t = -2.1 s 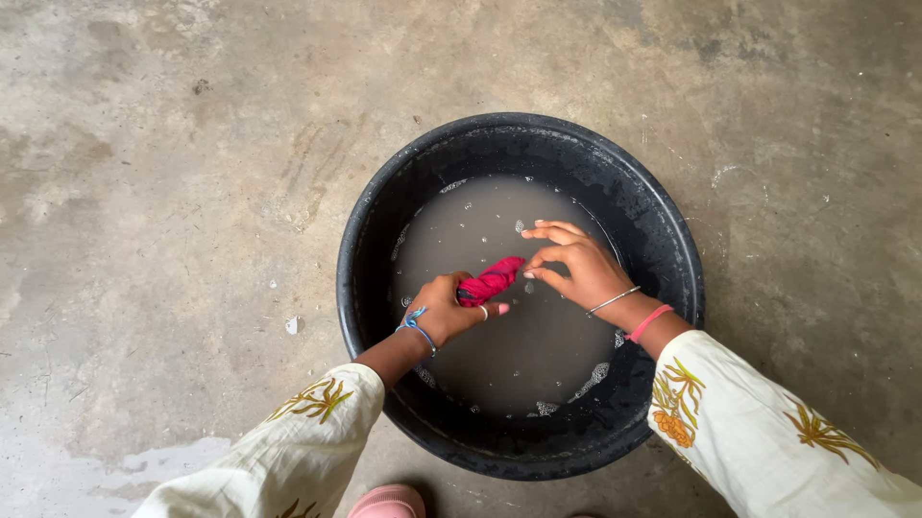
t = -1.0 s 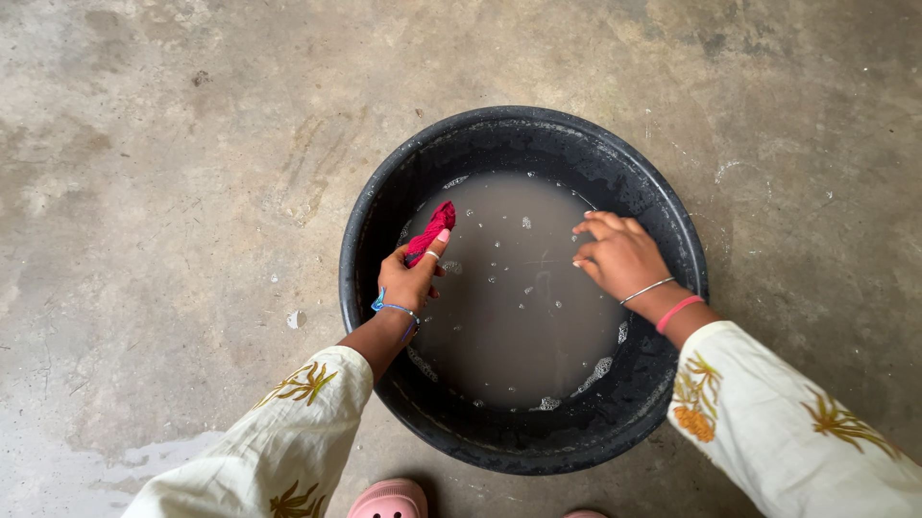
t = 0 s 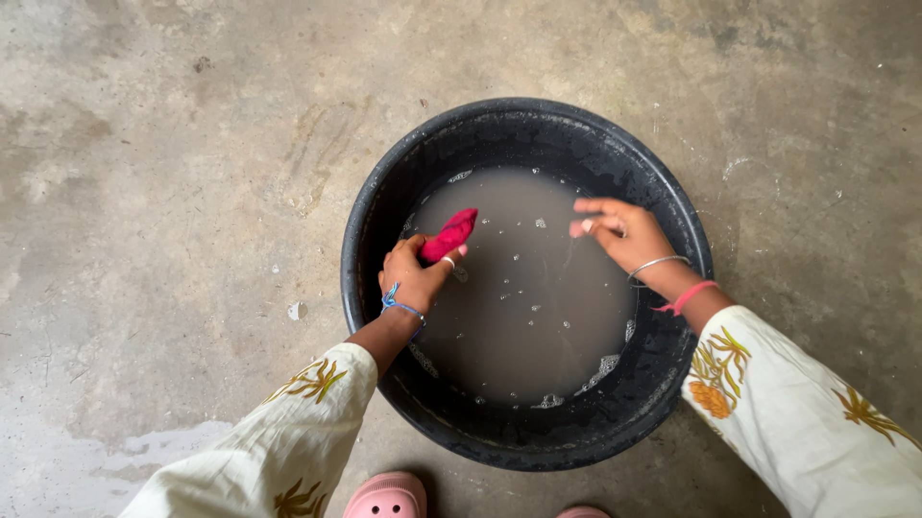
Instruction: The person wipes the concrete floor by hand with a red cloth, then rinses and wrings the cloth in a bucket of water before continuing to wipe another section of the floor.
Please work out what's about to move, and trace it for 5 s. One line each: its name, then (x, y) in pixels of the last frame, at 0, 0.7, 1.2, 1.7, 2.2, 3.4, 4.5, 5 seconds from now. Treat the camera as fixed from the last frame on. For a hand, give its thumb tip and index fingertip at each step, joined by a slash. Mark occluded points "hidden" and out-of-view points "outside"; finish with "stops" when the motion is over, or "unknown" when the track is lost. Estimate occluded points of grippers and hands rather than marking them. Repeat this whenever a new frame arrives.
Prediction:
red cloth: (449, 235) (465, 238) (449, 245) (409, 271) (416, 286) (192, 415) outside outside
black plastic basin: (526, 283) (526, 283) (526, 283) (526, 283) (539, 286) (206, 317) outside outside
left hand: (464, 251)/(436, 248) (480, 255)/(456, 249) (467, 265)/(436, 261) (429, 285)/(407, 280) (430, 305)/(408, 293) (215, 436)/(192, 422) outside outside
right hand: (597, 227)/(580, 202) (596, 258)/(563, 229) (582, 259)/(581, 240) (649, 254)/(667, 186) (651, 239)/(658, 248) (425, 280)/(447, 243) (120, 358)/(149, 342) outside

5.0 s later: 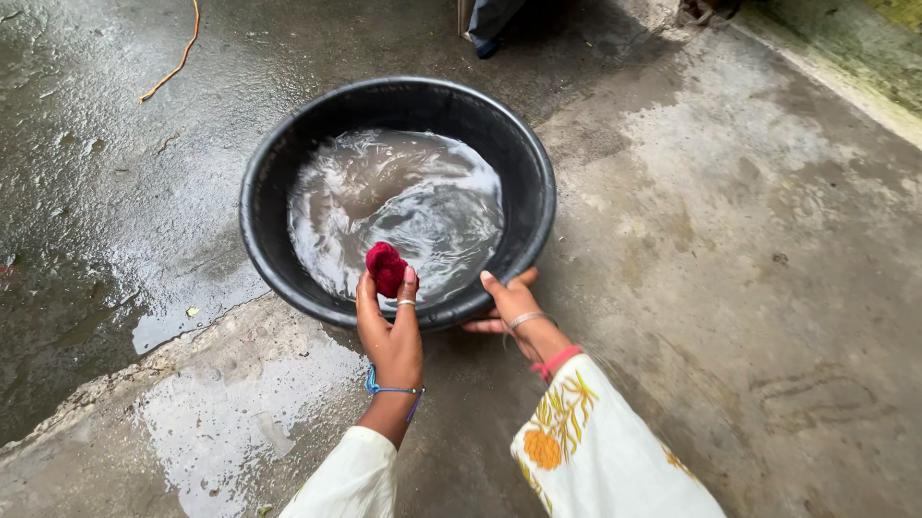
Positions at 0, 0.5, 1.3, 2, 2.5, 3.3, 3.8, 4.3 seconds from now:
red cloth: (385, 269) (382, 257) (519, 317) outside outside outside outside outside
black plastic basin: (398, 204) (352, 164) (339, 145) (339, 145) hidden hidden hidden hidden
left hand: (413, 276)/(391, 264) (406, 264)/(387, 247) (513, 318)/(518, 313) outside outside outside outside outside
right hand: (485, 276)/(479, 284) (436, 234)/(467, 226) (528, 321)/(528, 296) outside outside outside outside outside

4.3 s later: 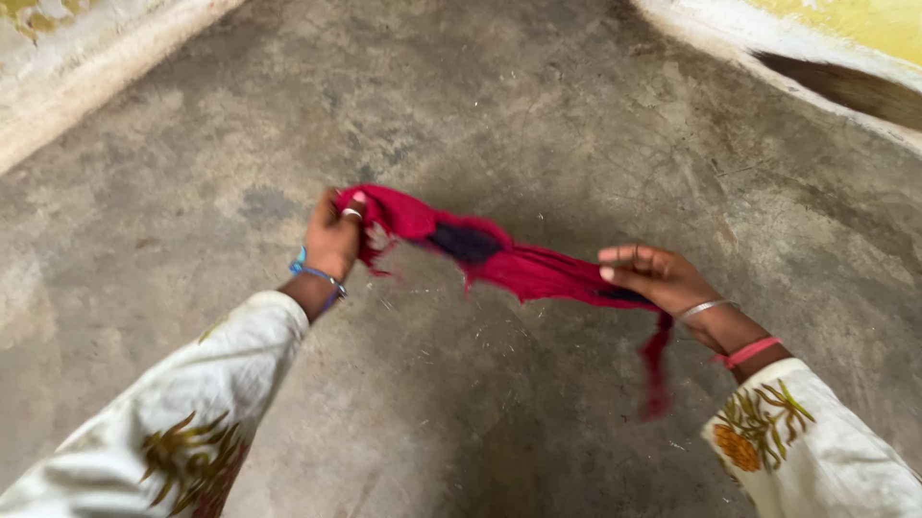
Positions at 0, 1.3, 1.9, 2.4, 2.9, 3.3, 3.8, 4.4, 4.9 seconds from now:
red cloth: (497, 260) (503, 269) (536, 216) (552, 308) (513, 296) (573, 260) (415, 169) (641, 196) (488, 206)
left hand: (362, 198)/(361, 204) (461, 229)/(462, 236) (456, 156)/(439, 179) (457, 238)/(449, 260) (457, 264)/(430, 249) (442, 253)/(409, 224) stops
right hand: (607, 272)/(604, 263) (568, 265)/(561, 267) (671, 177)/(654, 194) (634, 250)/(625, 268) (511, 324)/(531, 292) (556, 257)/(590, 240) (412, 181)/(422, 154) (638, 216)/(656, 192) (471, 232)/(489, 209)

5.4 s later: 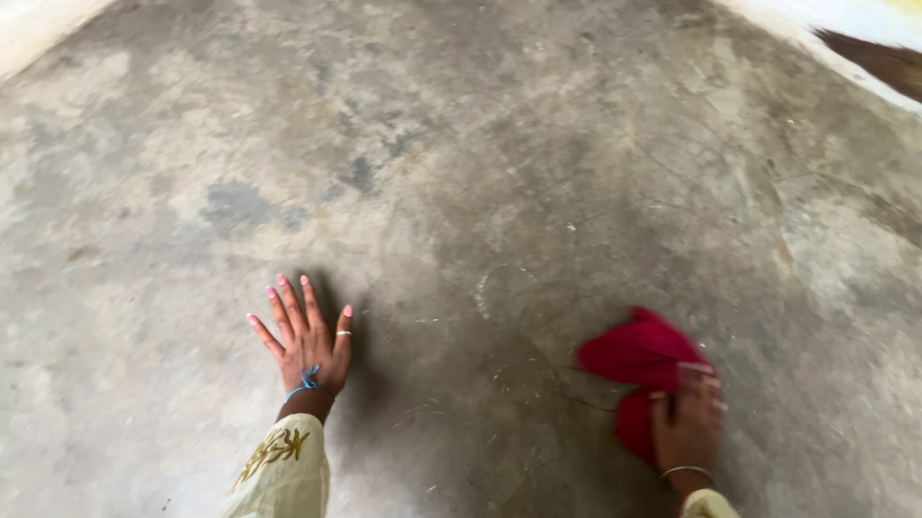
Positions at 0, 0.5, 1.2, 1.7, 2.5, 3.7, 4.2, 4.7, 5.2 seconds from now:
red cloth: (648, 371) (502, 190) (534, 231) (422, 112) (448, 42) (427, 99) (425, 100) (424, 12) (243, 42)
left hand: (349, 310)/(301, 278) (316, 299)/(258, 284) (271, 252)/(225, 244) (248, 204)/(193, 207) (254, 206)/(199, 214) (251, 206)/(194, 210) (278, 110)/(237, 89) (281, 87)/(243, 61) (297, 111)/(256, 85)
right hand: (650, 390)/(683, 361) (493, 193)/(525, 169) (539, 234)/(572, 206) (415, 112)/(435, 87) (446, 59)/(468, 32) (420, 128)/(439, 96) (416, 125)/(435, 91) (401, 16)/outside (261, 43)/(235, 20)

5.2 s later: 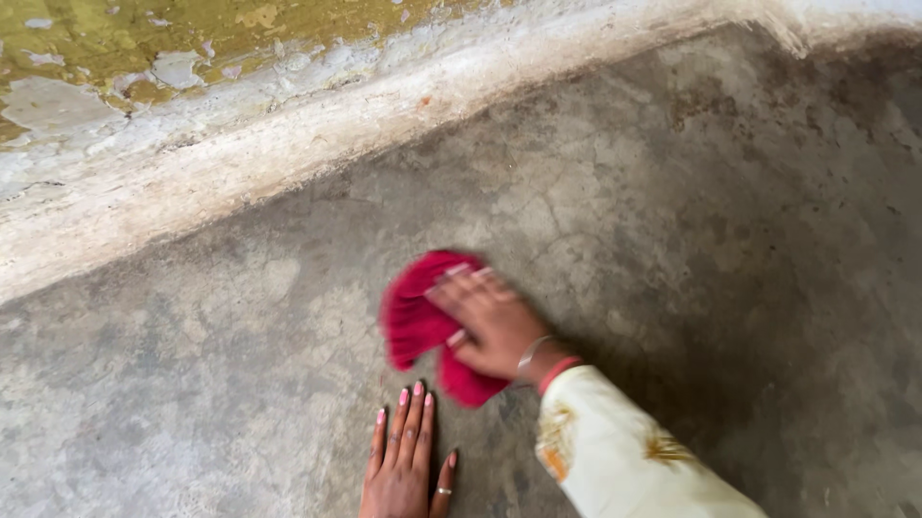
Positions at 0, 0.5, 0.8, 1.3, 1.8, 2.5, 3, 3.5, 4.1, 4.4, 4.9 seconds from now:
red cloth: (439, 319) (521, 177) (307, 268) (403, 186) (258, 312) (473, 463) (259, 246) (275, 458) (185, 283) (229, 284) (383, 205)
left hand: (453, 456)/(423, 399) (441, 429)/(431, 402) (437, 422)/(434, 400) (467, 456)/(434, 401) (456, 460)/(433, 399) (215, 509)/(152, 471) (214, 508)/(163, 466) (220, 504)/(167, 462) stops
right hand: (460, 333)/(445, 282) (501, 188)/(528, 147) (339, 280)/(327, 229) (382, 222)/(404, 174) (309, 323)/(280, 270) outside/(475, 480) (223, 273)/(247, 225) outside/(275, 485) (170, 312)/(174, 259) (252, 293)/(231, 245) (370, 238)/(404, 197)

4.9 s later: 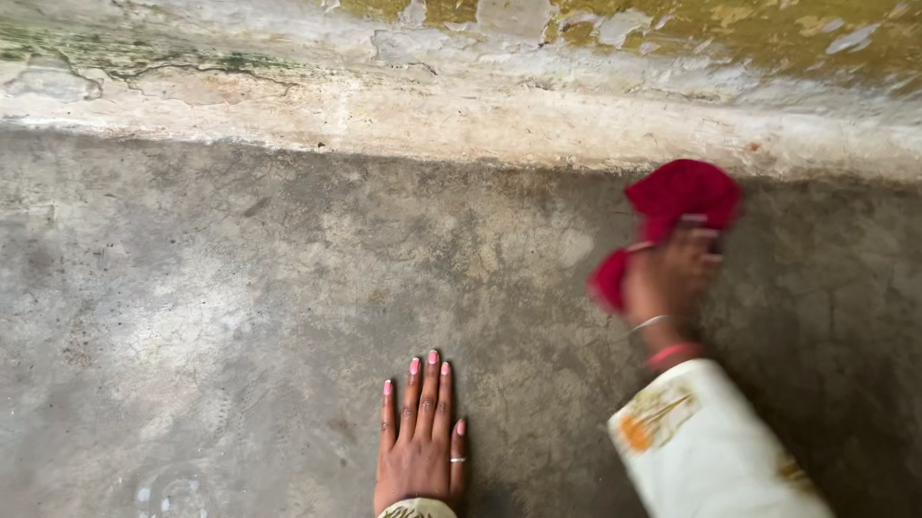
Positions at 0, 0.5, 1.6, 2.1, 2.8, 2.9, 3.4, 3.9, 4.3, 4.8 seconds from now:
red cloth: (670, 227) (516, 388) (505, 427) (515, 231) (420, 242) (430, 297) (475, 400) (558, 481) outside (704, 297)
right hand: (640, 250)/(694, 230) (486, 437)/(510, 387) (484, 479)/(500, 428) (528, 247)/(533, 197) (422, 311)/(432, 260) (442, 365)/(450, 306) (477, 472)/(491, 404) outside/(593, 486) outside (694, 294)/(751, 275)

